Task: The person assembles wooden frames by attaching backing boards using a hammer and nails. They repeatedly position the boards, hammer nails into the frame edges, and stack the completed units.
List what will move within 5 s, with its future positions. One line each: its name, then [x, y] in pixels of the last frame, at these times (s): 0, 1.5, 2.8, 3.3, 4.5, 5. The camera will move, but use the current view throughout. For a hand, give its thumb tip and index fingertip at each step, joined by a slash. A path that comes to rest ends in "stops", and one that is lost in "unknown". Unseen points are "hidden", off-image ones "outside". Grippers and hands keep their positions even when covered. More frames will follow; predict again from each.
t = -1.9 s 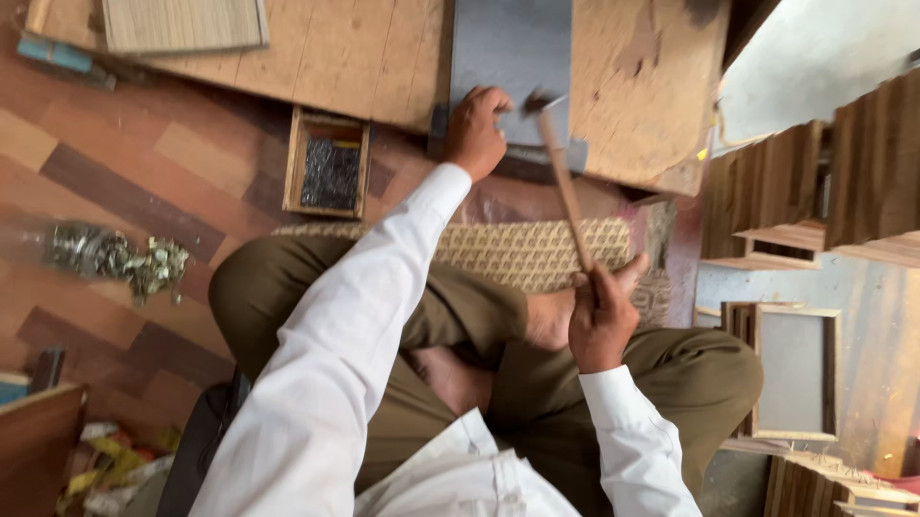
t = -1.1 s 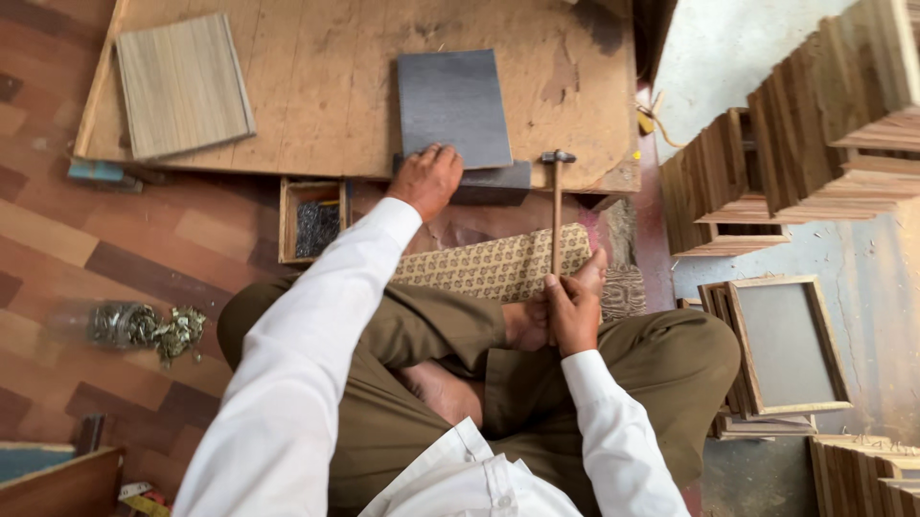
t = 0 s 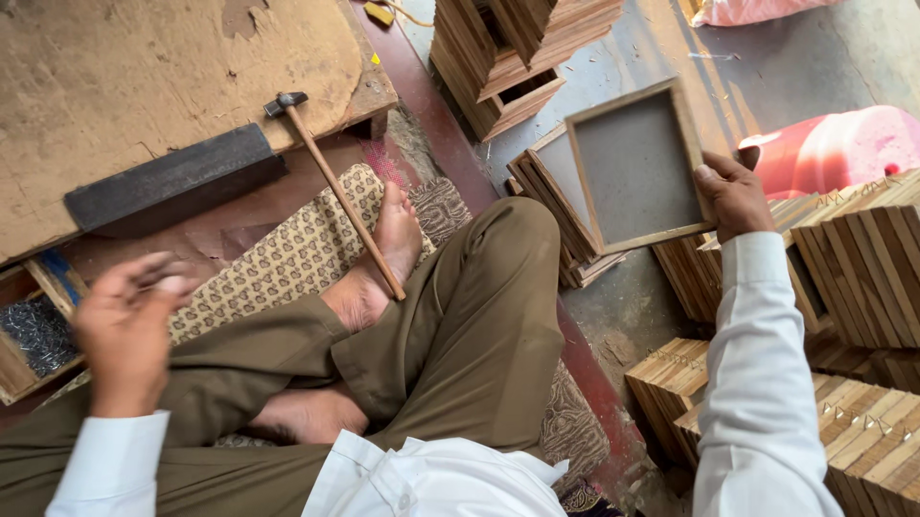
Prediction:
wooden frame with grey backing: [640, 167] [531, 200] stops
open wooden frame: hidden [169, 30] [93, 135] [77, 139] [99, 133] [99, 133]
left hand: [174, 279]/[168, 258] [159, 274]/[153, 260] [53, 245]/[48, 230] [23, 255]/[20, 232] outside outside
right hand: [701, 167]/[701, 152] [307, 161]/[285, 149] [267, 156]/[255, 157] [260, 171]/[244, 164] [281, 277]/[277, 266] [269, 277]/[271, 267]

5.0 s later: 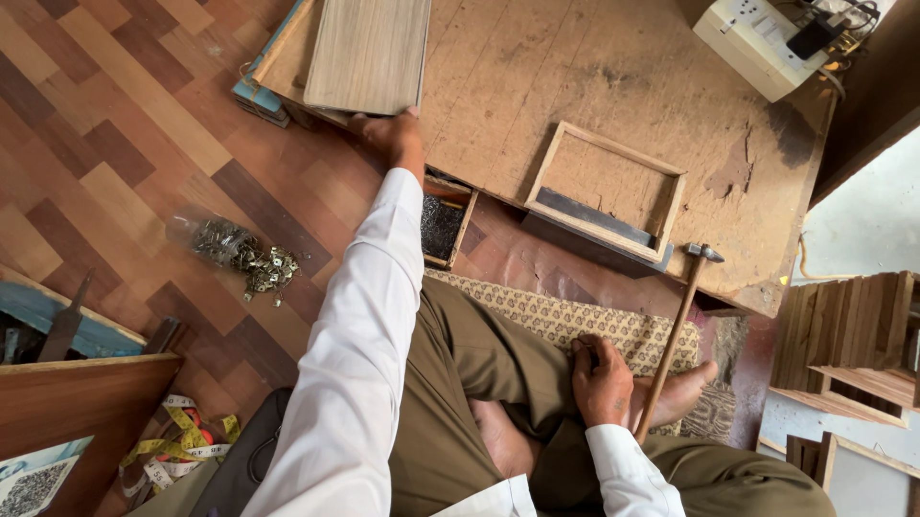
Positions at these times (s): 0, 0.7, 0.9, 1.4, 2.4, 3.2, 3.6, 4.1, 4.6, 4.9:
light wood-grain backing board: [368, 49] [528, 74] [617, 172] [623, 194] [637, 199] stops
left hand: [409, 105]/[359, 113] [446, 148]/[443, 132] [512, 192]/[513, 183] [529, 221]/[533, 198] [529, 213]/[529, 193] [437, 236]/[446, 234] [451, 222]/[450, 225] [589, 237]/[593, 232] [638, 241]/[639, 242] [640, 246]/[643, 246]
right hand: [579, 343]/[585, 338] [594, 344]/[601, 340] [636, 326]/[656, 313] [656, 263]/[664, 254] [648, 260]/[652, 253] [653, 260]/[654, 258] [652, 261]/[655, 257] [654, 257]/[657, 255] [663, 289]/[686, 276] [660, 389]/[683, 370]

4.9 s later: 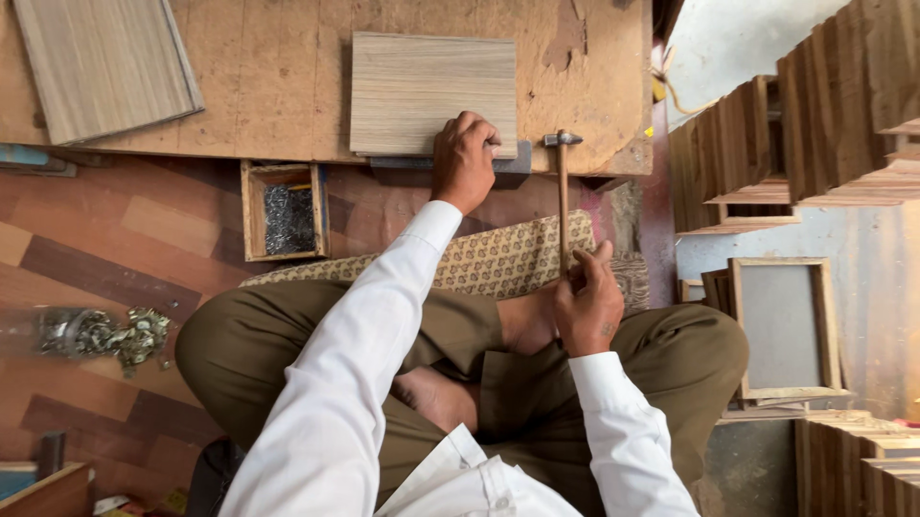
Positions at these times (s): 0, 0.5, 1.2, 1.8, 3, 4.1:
wooden-handled hammer: [563, 223] [566, 197] [560, 189] [591, 193] [510, 201] [500, 201]
light wood-grain backing board: [434, 95] [434, 93] [436, 93] [437, 90] [442, 91] [466, 87]
left hand: [492, 147]/[492, 147] [494, 150]/[496, 151] [473, 142]/[476, 143] [479, 140]/[480, 144] [374, 148]/[368, 131] [405, 150]/[401, 146]
right hand: [559, 280]/[574, 254] [574, 275]/[570, 279] [565, 274]/[573, 254] [572, 273]/[579, 254] [540, 258]/[553, 251] [522, 260]/[529, 246]

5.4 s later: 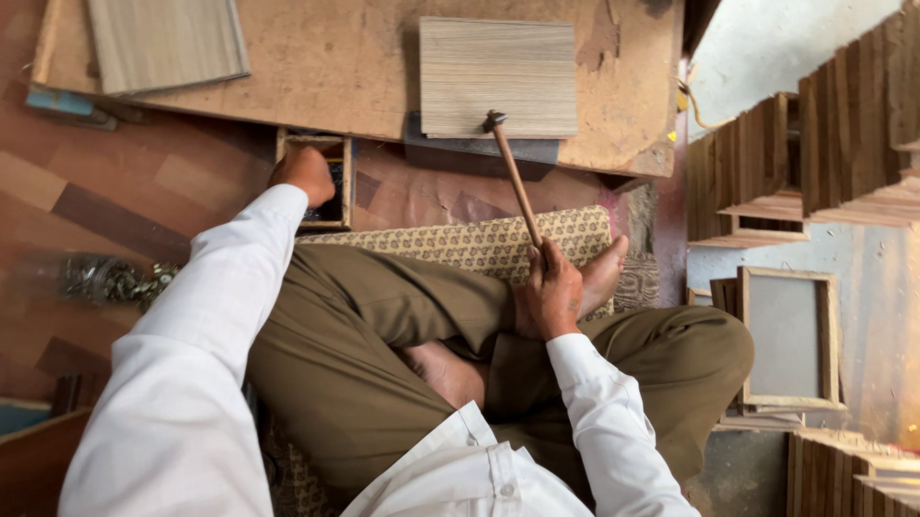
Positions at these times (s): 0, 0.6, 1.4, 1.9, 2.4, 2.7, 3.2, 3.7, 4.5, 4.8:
wooden-handled hammer: [517, 187] [520, 187] [512, 182] [525, 163] [496, 184] [495, 182] [584, 181] [601, 224] stops
light wood-grain backing board: [497, 78] [497, 78] [502, 75] [501, 74] [500, 72] [500, 71] [497, 69] [516, 138] [458, 107] [457, 104]
left hand: [324, 188]/[323, 184] [433, 112]/[436, 119] [457, 133]/[455, 130] [435, 128]/[443, 116] [435, 130]/[443, 110] [435, 129]/[445, 109] [430, 122]/[425, 98] [438, 168]/[425, 170] [490, 213]/[486, 197] [383, 130]/[367, 124]
right hand: [533, 249]/[539, 238] [536, 249]/[544, 236] [530, 255]/[539, 239] [541, 252]/[551, 237] [533, 245]/[554, 234] [531, 246]/[537, 230] [578, 255]/[563, 251] [538, 240]/[563, 218] [575, 164]/[591, 147] [531, 173]/[541, 159]

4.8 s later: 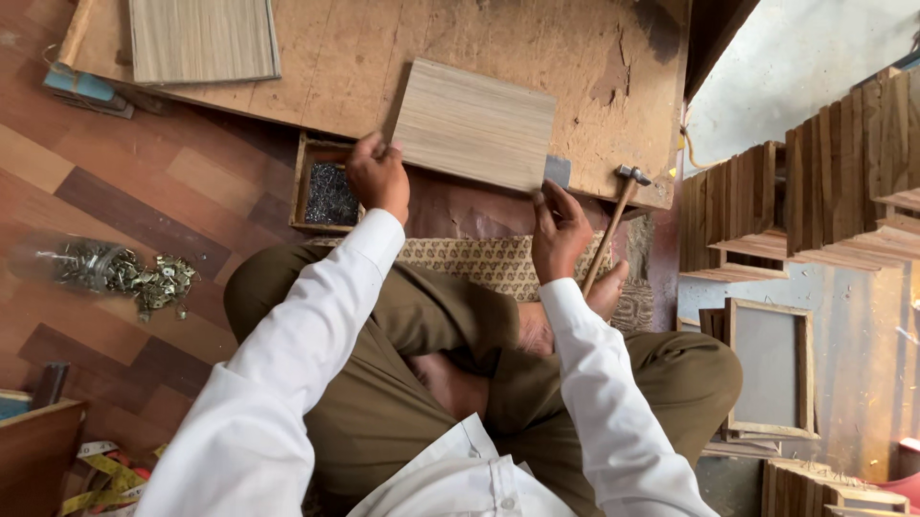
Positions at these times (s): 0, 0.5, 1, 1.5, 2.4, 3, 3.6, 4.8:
light wood-grain backing board: [473, 126] [492, 112] [497, 107] [494, 109] stops
left hand: [398, 144]/[383, 137] [424, 145]/[419, 139] [424, 140]/[421, 135] [350, 169]/[351, 175] [341, 194]/[340, 199] [338, 191]/[345, 193] [458, 156]/[459, 158] [531, 161]/[532, 159]
right hand: [538, 197]/[547, 184] [559, 165]/[565, 156] [564, 167]/[570, 156] [562, 167]/[566, 158] [556, 165]/[564, 157] [556, 163]/[565, 157] [553, 164]/[561, 159] [593, 301]/[579, 298]

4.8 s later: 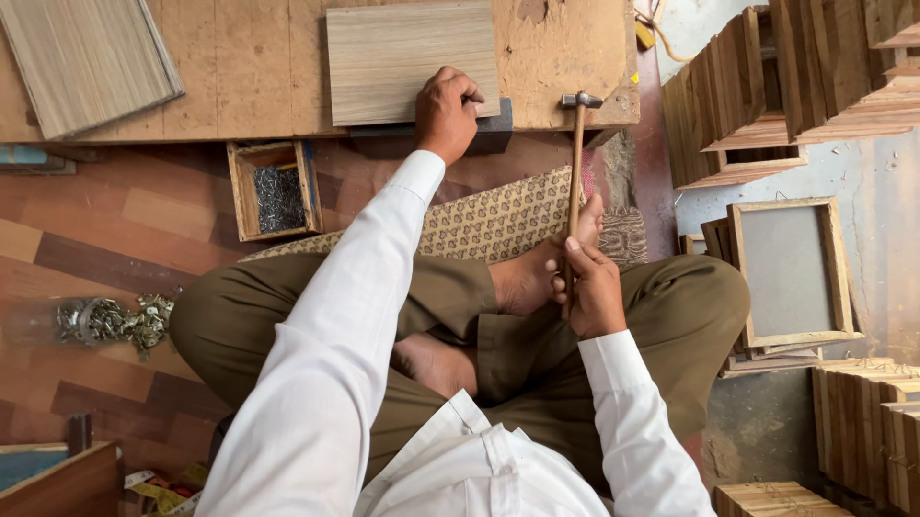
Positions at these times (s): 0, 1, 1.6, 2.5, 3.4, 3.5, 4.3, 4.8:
wooden-handled hammer: [575, 194] [541, 164] [577, 124] [519, 165] [485, 160] stops
light wood-grain backing board: [413, 63] [416, 58] [417, 62] [414, 59] [450, 53] stops
left hand: [477, 105]/[476, 104] [482, 105]/[479, 108] [461, 94]/[474, 80] [361, 117]/[357, 102] [286, 211]/[298, 205] [291, 210]/[305, 199] [279, 136]/[288, 134] [296, 187]/[297, 181]
right hand: [572, 243]/[558, 243] [562, 240]/[570, 218] [586, 235]/[594, 213] [544, 232]/[552, 213] [517, 228]/[525, 208] stops

